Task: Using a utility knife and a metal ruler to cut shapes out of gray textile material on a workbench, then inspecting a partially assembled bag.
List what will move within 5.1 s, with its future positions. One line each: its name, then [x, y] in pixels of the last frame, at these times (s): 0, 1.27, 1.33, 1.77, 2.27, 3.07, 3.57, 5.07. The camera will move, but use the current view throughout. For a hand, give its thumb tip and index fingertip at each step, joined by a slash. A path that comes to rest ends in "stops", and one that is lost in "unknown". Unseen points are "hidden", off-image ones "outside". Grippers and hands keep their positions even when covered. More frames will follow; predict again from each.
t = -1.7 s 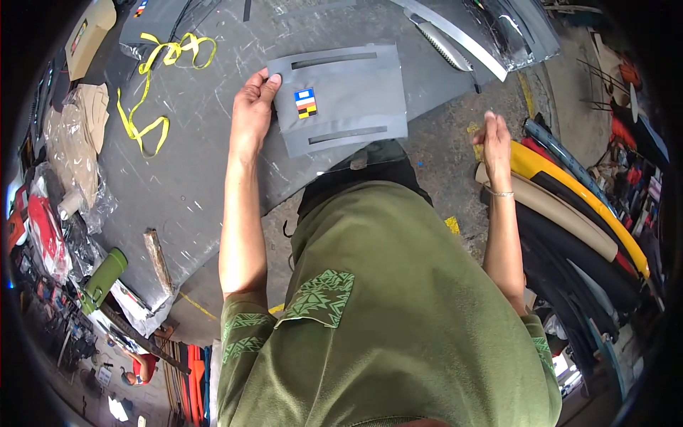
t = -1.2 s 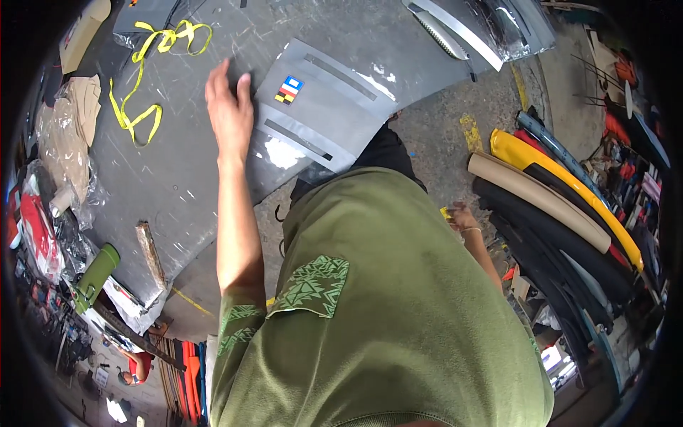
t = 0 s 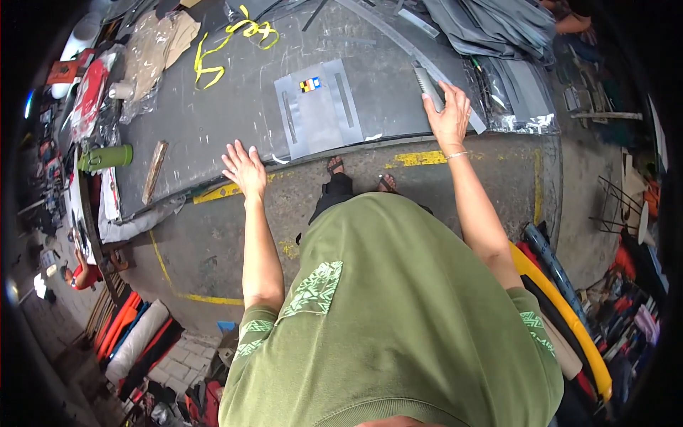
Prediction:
flat gray slotted panel with flag patch: [318, 109] [318, 109] [318, 109] [318, 109] [318, 109] [324, 111] [299, 105] [302, 112]

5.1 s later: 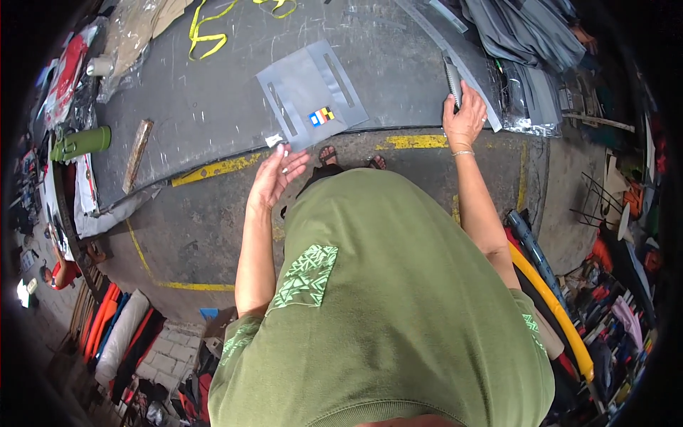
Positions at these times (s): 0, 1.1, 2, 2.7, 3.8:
flat gray slotted panel with flag patch: [312, 94] [296, 76] [508, 99] [521, 82] [537, 111]
left hand: [284, 145]/[297, 145] [279, 114]/[253, 103] [488, 99]/[482, 98] [505, 77]/[497, 64] [514, 93]/[502, 99]
right hand: [453, 96]/[466, 82] [443, 103]/[457, 88] [422, 98]/[437, 78] [432, 96]/[446, 82] [524, 128]/[518, 124]

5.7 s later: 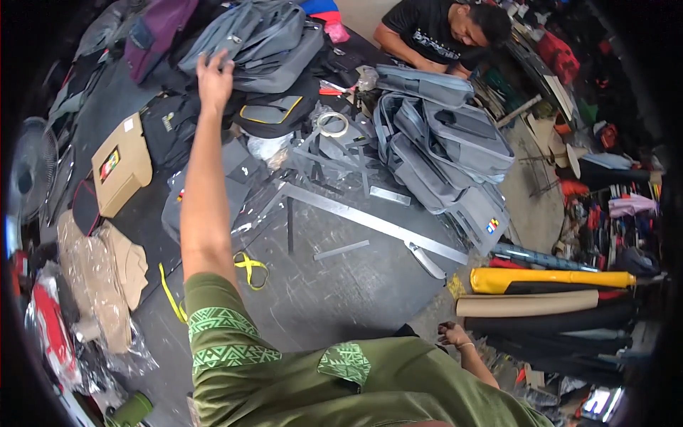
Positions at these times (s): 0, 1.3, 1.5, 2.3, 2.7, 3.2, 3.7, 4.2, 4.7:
gray zippered bag with clear front and flag patch: [245, 38] [376, 374] [346, 357] [342, 377] [349, 378] [339, 360] [343, 365] [354, 378] [367, 402]
left hand: [234, 62]/[228, 51] [300, 358]/[290, 350] [282, 331]/[262, 321] [282, 342]/[263, 333] [276, 346]/[264, 336] [381, 328]/[377, 311] [389, 309]/[386, 301] [348, 266]/[340, 264] [354, 280]/[339, 278]
right hand: [443, 327]/[441, 327] [380, 296]/[380, 270] [375, 295]/[373, 278] [379, 294]/[372, 284] [382, 301]/[377, 290] [387, 301]/[386, 292] [391, 311]/[394, 294] [375, 320]/[384, 311] [359, 307]/[367, 291]

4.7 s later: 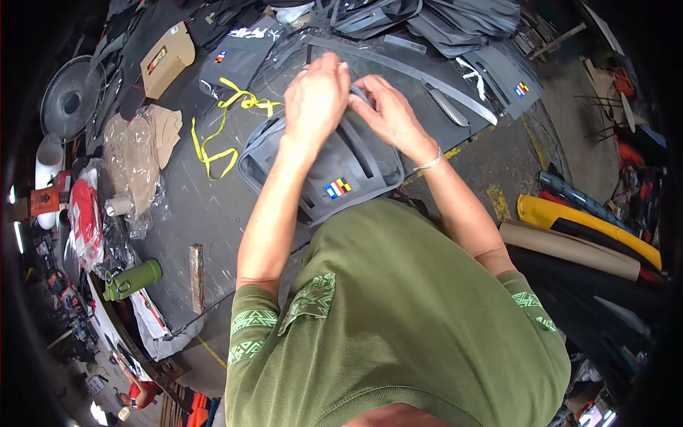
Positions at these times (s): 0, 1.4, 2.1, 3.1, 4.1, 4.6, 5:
gray zippered bag with clear front and flag patch: [323, 160] [324, 134] [328, 132] [327, 146] [324, 152] stops
left hand: [343, 67]/[331, 70] [257, 145]/[264, 150] [286, 170]/[291, 173] [322, 196]/[337, 209] [333, 187]/[343, 187] [341, 187]/[348, 186] [337, 183]/[348, 185]
right hand: [353, 103]/[365, 95] [334, 140]/[339, 102] [296, 137]/[283, 121] [387, 154]/[391, 166] [367, 169]/[366, 180] [357, 182]/[358, 192] [362, 174]/[362, 189]

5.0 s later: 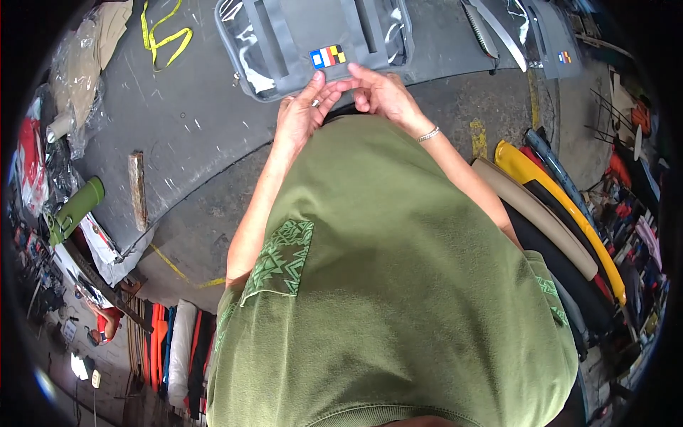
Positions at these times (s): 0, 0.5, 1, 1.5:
left hand: [318, 73]/[331, 77] [296, 83]/[308, 86] [271, 102]/[281, 108] [242, 89]/[236, 90]
right hand: [355, 67]/[349, 86] [386, 63]/[379, 78] [408, 70]/[407, 84] [403, 58]/[412, 55]

